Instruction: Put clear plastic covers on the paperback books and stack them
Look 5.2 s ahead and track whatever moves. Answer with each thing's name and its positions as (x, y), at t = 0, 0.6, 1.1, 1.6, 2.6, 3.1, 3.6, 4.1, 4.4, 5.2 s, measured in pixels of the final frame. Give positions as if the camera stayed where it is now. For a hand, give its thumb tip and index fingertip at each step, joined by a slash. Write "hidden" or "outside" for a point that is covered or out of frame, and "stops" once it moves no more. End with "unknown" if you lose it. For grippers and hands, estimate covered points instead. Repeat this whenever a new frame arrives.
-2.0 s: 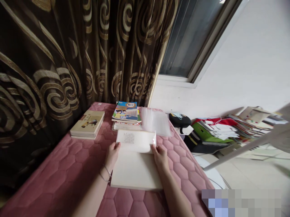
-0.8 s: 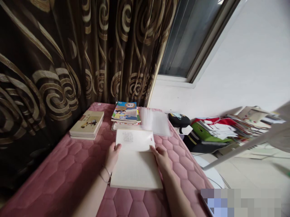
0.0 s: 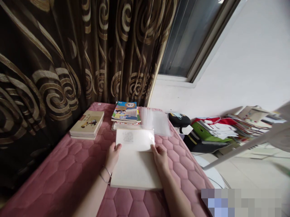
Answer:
left hand: (122, 144)/(121, 148) (122, 145)/(121, 146) (122, 144)/(122, 146) (123, 144)/(123, 141) (122, 142)/(121, 144) (122, 144)/(121, 142) (122, 143)/(122, 139) (124, 143)/(122, 140) (123, 143)/(122, 141) (123, 142)/(121, 143)
right hand: (152, 144)/(153, 150) (152, 145)/(152, 151) (152, 145)/(155, 148) (151, 144)/(152, 150) (152, 143)/(151, 146) (151, 145)/(150, 146) (152, 144)/(151, 145) (152, 143)/(150, 143) (152, 143)/(151, 144) (151, 143)/(150, 147)

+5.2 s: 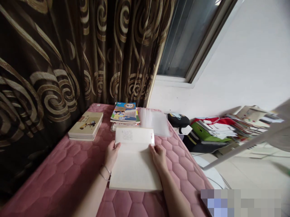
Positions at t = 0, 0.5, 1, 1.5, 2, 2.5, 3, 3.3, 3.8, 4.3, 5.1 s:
cream paperback book with clear plastic cover: (135, 158) (135, 158) (136, 158) (135, 158) (135, 158) (137, 158) (135, 157) (133, 164) (132, 167) (131, 165) (131, 168)
left hand: (122, 144)/(120, 144) (121, 143)/(119, 146) (120, 144)/(120, 145) (120, 145)/(120, 147) (119, 146)/(119, 147) (129, 156)/(129, 148) (139, 187)/(146, 178) (140, 198)/(147, 185) (110, 151)/(107, 147) (115, 149)/(113, 150) (114, 150)/(117, 148)
right hand: (150, 144)/(150, 148) (151, 145)/(150, 148) (150, 146)/(150, 150) (151, 147)/(150, 151) (151, 148)/(149, 147) (150, 145)/(149, 146) (150, 145)/(150, 147) (146, 147)/(147, 152) (148, 151)/(148, 152) (145, 146)/(147, 150) (130, 155)/(130, 147)

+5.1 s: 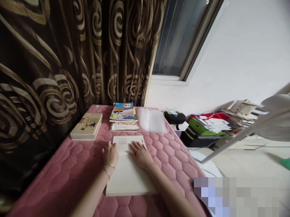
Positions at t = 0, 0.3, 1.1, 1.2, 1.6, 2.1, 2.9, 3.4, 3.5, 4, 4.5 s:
cream paperback book with clear plastic cover: (130, 163) (131, 163) (131, 163) (130, 164) (130, 163) (130, 163) (129, 164) (130, 163) (130, 163) (131, 163) (130, 172)
left hand: (114, 147)/(117, 146) (128, 151)/(129, 144) (128, 145)/(126, 137) (128, 146)/(127, 137) (128, 145)/(126, 137) (117, 142)/(114, 137) (121, 144)/(121, 138) (118, 147)/(114, 140) (123, 158)/(122, 149) (136, 190)/(142, 179) (140, 203)/(142, 192)
right hand: (130, 152)/(130, 144) (130, 151)/(130, 144) (129, 148)/(129, 144) (126, 144)/(127, 140) (128, 141)/(133, 136) (132, 142)/(137, 136) (122, 143)/(124, 137) (132, 142)/(135, 137) (131, 143)/(135, 137) (128, 145)/(130, 138) (124, 154)/(125, 145)

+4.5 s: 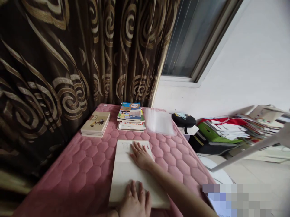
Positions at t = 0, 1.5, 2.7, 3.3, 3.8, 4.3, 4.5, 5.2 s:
left hand: (145, 200)/(148, 190) (124, 147)/(122, 140) (128, 148)/(127, 140) (123, 163)/(123, 155) stops

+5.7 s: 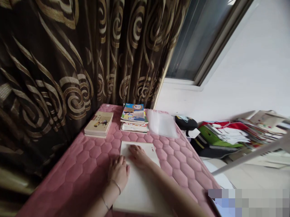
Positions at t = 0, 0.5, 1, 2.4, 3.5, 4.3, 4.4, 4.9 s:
left hand: (127, 165)/(127, 158) (157, 171)/(153, 159) (164, 172)/(157, 160) (163, 171)/(156, 161) (137, 152)/(135, 142) (132, 150)/(126, 139) (129, 149)/(124, 139) (127, 149)/(126, 139)
right hand: (130, 157)/(128, 149) (155, 160)/(150, 160) (153, 144)/(157, 144) (153, 151)/(159, 151) (150, 151)/(149, 144) (147, 150)/(149, 143) (147, 150)/(150, 143) (129, 149)/(131, 142)

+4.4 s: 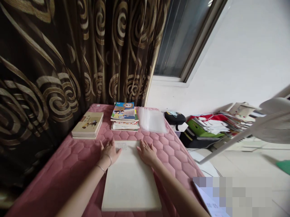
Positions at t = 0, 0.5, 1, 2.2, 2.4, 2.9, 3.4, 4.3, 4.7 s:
cream paperback book with clear plastic cover: (130, 171) (130, 171) (130, 171) (130, 171) (132, 171) (133, 166) (136, 155) (136, 155) (126, 154)
left hand: (120, 148)/(115, 139) (118, 148)/(117, 138) (122, 147)/(125, 138) (115, 148)/(118, 143) (134, 182)/(137, 173) (131, 197)/(137, 188) (112, 156)/(118, 156) (148, 155)/(145, 147) (114, 150)/(122, 149)
right hand: (138, 147)/(140, 141) (119, 148)/(122, 141) (124, 147)/(125, 140) (129, 146)/(128, 135) (129, 147)/(129, 141) (142, 143)/(144, 142) (155, 153)/(158, 156) unknown

